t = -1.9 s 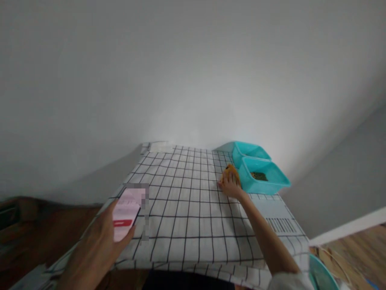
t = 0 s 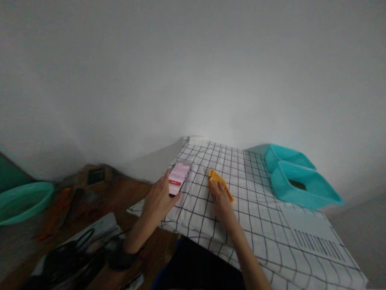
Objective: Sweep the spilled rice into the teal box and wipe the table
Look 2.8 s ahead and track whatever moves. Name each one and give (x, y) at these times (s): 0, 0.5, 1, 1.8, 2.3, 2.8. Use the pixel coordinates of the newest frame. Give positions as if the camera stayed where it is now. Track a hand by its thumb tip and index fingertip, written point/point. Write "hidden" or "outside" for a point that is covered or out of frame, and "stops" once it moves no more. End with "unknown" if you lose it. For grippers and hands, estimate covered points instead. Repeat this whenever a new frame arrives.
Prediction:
smartphone with pink screen: (178, 178) (173, 181) (166, 184) (170, 186) (159, 197) (140, 190)
yellow cleaning cloth: (221, 183) (212, 172) (230, 199) (254, 181) (208, 154) (167, 214)
right hand: (213, 200)/(204, 183) (212, 181)/(204, 170) (241, 200)/(232, 191) (245, 186)/(244, 176) (201, 162)/(197, 154) (173, 228)/(151, 218)

